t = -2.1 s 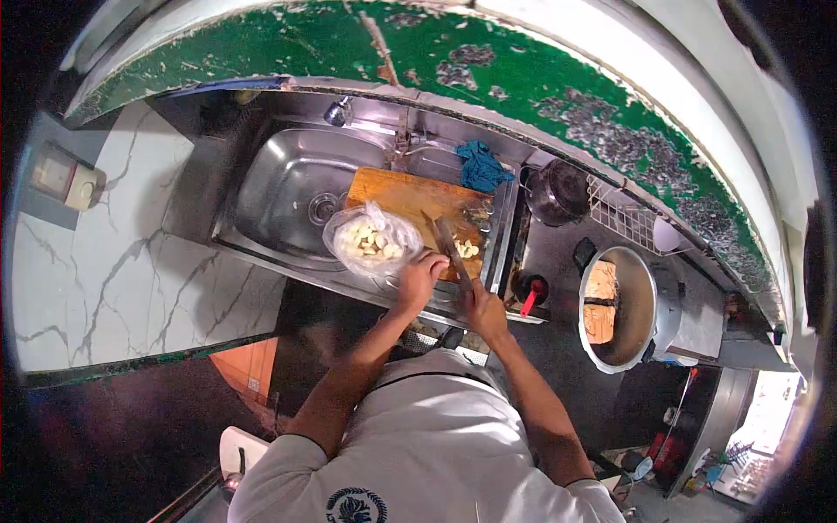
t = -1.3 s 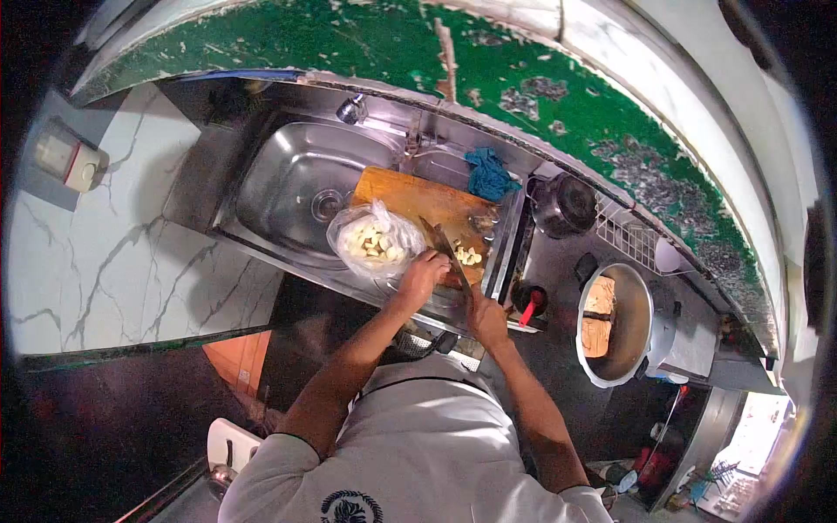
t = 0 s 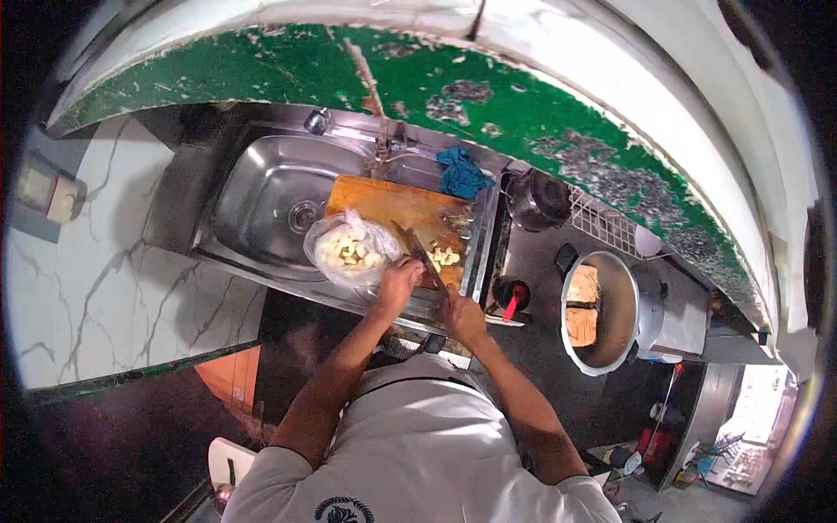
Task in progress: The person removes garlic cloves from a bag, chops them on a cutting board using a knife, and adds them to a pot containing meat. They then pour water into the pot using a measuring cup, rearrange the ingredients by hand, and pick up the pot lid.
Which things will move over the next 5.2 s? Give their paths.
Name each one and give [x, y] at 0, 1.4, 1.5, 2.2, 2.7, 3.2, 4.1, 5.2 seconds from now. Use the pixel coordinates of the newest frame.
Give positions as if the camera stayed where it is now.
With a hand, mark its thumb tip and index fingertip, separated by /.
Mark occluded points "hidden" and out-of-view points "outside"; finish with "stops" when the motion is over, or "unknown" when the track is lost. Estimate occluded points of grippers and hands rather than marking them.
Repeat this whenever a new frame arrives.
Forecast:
metal cleaver with black handle: [422, 256] [424, 258] [433, 249] [458, 247] [453, 280] [504, 301] [445, 290] [641, 342]
chopped garlic pieces: [445, 256] [445, 256] [445, 256] [436, 260] [445, 256] [445, 256] [453, 276] [599, 299]
left hand: [419, 270]/[420, 267] [420, 269]/[419, 266] [420, 268]/[422, 265] [421, 264]/[427, 252] [454, 311]/[460, 273] [425, 255]/[422, 231] [454, 253]/[452, 237] [598, 308]/[605, 304]
right hand: [448, 303]/[451, 289] [446, 300]/[449, 293] [453, 295]/[455, 286] [469, 287]/[472, 278] [478, 307]/[481, 287] [511, 334]/[514, 332] [438, 303]/[442, 305] [635, 374]/[641, 365]

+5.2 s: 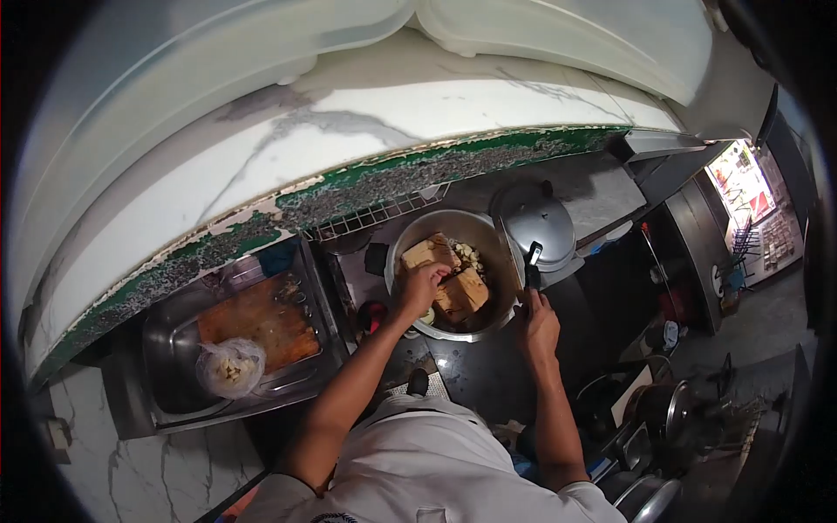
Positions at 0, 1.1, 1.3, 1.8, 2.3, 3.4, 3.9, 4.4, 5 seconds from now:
metal cleaver with black handle: [518, 268] [278, 320] stops
clear plastic bag of garlic cloves: [232, 367] [231, 366] [232, 367] [219, 363] [224, 393] [282, 351] [281, 395] [289, 386] [290, 329]
left hand: [441, 274]/[446, 266] [217, 384]/[196, 381] [214, 385]/[200, 377] [202, 379]/[195, 367] [200, 399]/[198, 382] [286, 403]/[285, 389] [255, 373]/[254, 366] [266, 377]/[267, 361] [278, 354]/[284, 341]
right hand: [526, 307]/[528, 292] [296, 356]/[282, 329] [276, 359]/[268, 335] [215, 357]/[214, 350] [230, 410]/[214, 387] [288, 405]/[258, 386] [277, 424]/[282, 427] [289, 388]/[290, 386] [291, 379]/[287, 362]

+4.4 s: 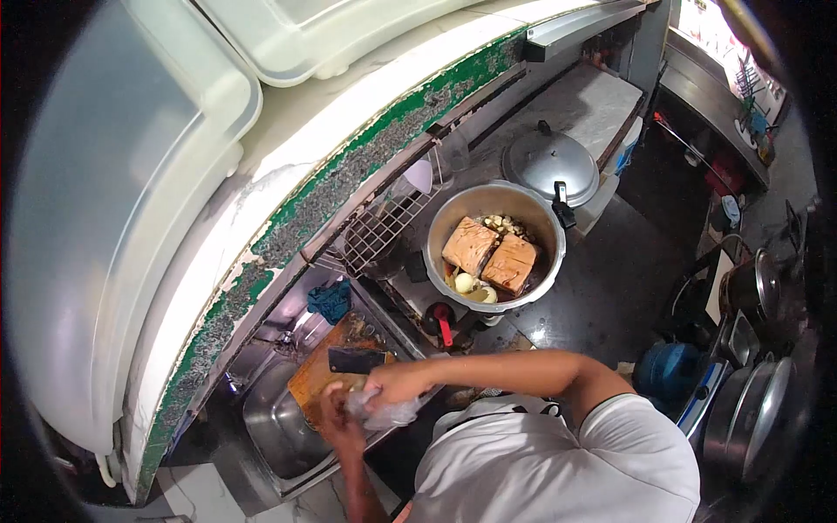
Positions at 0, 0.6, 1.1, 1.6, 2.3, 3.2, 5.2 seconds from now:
clear plastic bag of garlic cloves: [375, 408] [362, 359] [367, 360] [361, 383] [382, 367] [571, 150] hidden
left hand: [352, 407]/[349, 393] [360, 384]/[362, 371] [366, 389]/[367, 382] [364, 397]/[352, 384] [383, 384]/[382, 375] [457, 371]/[440, 360] [280, 510]/[263, 497]
right hand: [372, 408]/[374, 406] [374, 400]/[365, 386] [376, 383]/[373, 374] [371, 388]/[369, 380] [389, 397]/[390, 381] [570, 127]/[571, 126] unknown

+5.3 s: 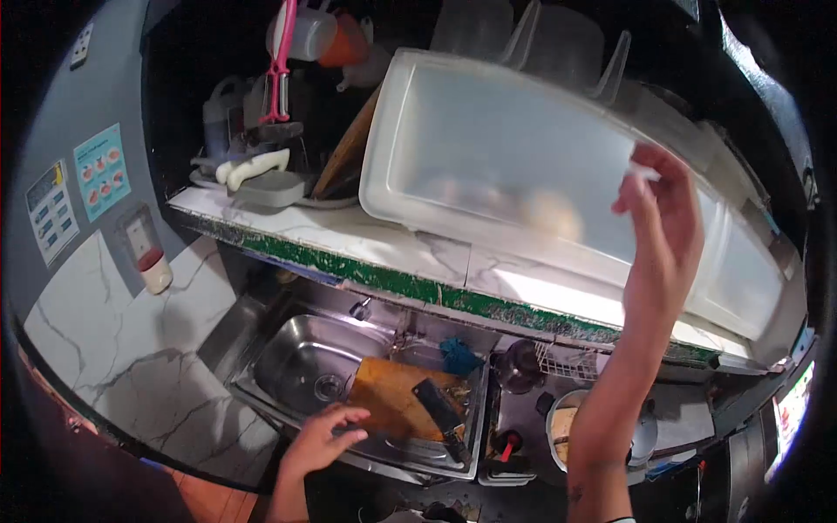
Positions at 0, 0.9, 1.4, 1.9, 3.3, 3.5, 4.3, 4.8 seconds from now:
clear plastic measuring cup: hidden [618, 465] [321, 391] [345, 333] [353, 338] stops
left hand: [364, 435]/[364, 414] [360, 469]/[384, 455] [332, 415]/[328, 412] [356, 352]/[342, 352] [195, 199]/[193, 187] stops
right hand: [632, 179]/[640, 151] [641, 349]/[657, 327] [384, 410]/[389, 390] [403, 345]/[409, 332] [347, 334]/[354, 340] [345, 340]/[353, 341] [345, 335]/[354, 335] [347, 336]/[359, 336]

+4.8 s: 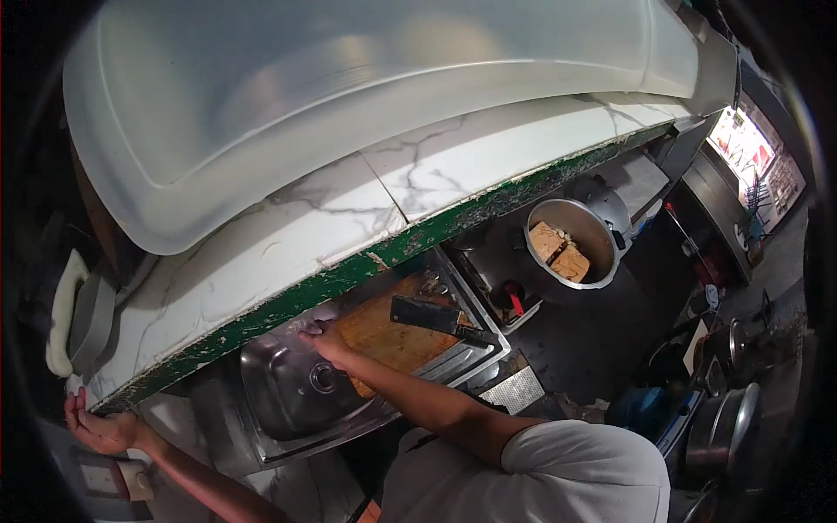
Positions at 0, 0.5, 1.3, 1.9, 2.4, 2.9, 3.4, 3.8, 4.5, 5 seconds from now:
right hand: [297, 335]/[305, 323] [297, 337]/[306, 323] [302, 336]/[307, 328] [299, 342]/[304, 332] [299, 343]/[303, 335] [298, 342]/[309, 329] [299, 345]/[300, 334] [302, 341]/[303, 336] [307, 344]/[308, 334] [309, 349]/[308, 339]

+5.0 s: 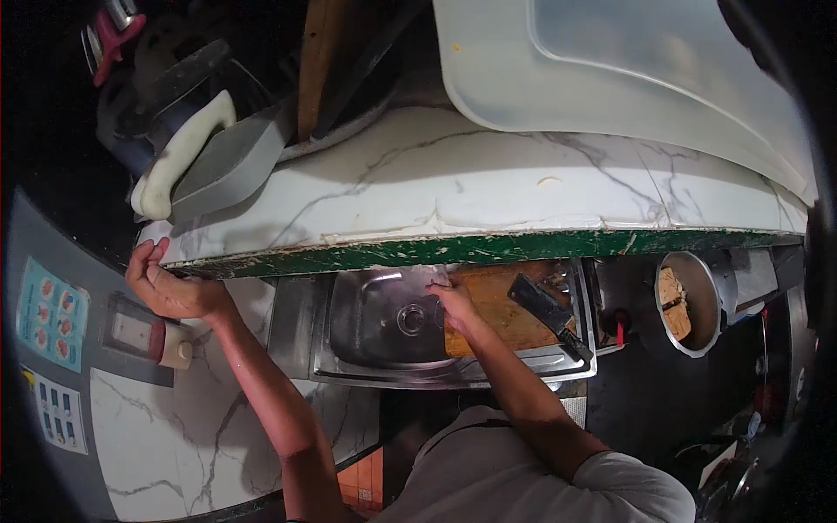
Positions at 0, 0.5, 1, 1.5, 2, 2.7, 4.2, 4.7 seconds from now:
left hand: [151, 266]/[149, 243] [155, 249]/[151, 245] [149, 252]/[152, 252] [145, 265]/[145, 243] [145, 262]/[145, 242] [150, 268]/[149, 244] stops
right hand: [424, 289]/[427, 279] [421, 288]/[428, 275] [421, 287]/[427, 277] [421, 287]/[427, 274] [420, 286]/[428, 273] [422, 290]/[424, 278] [431, 277]/[431, 273] [436, 274]/[434, 278]

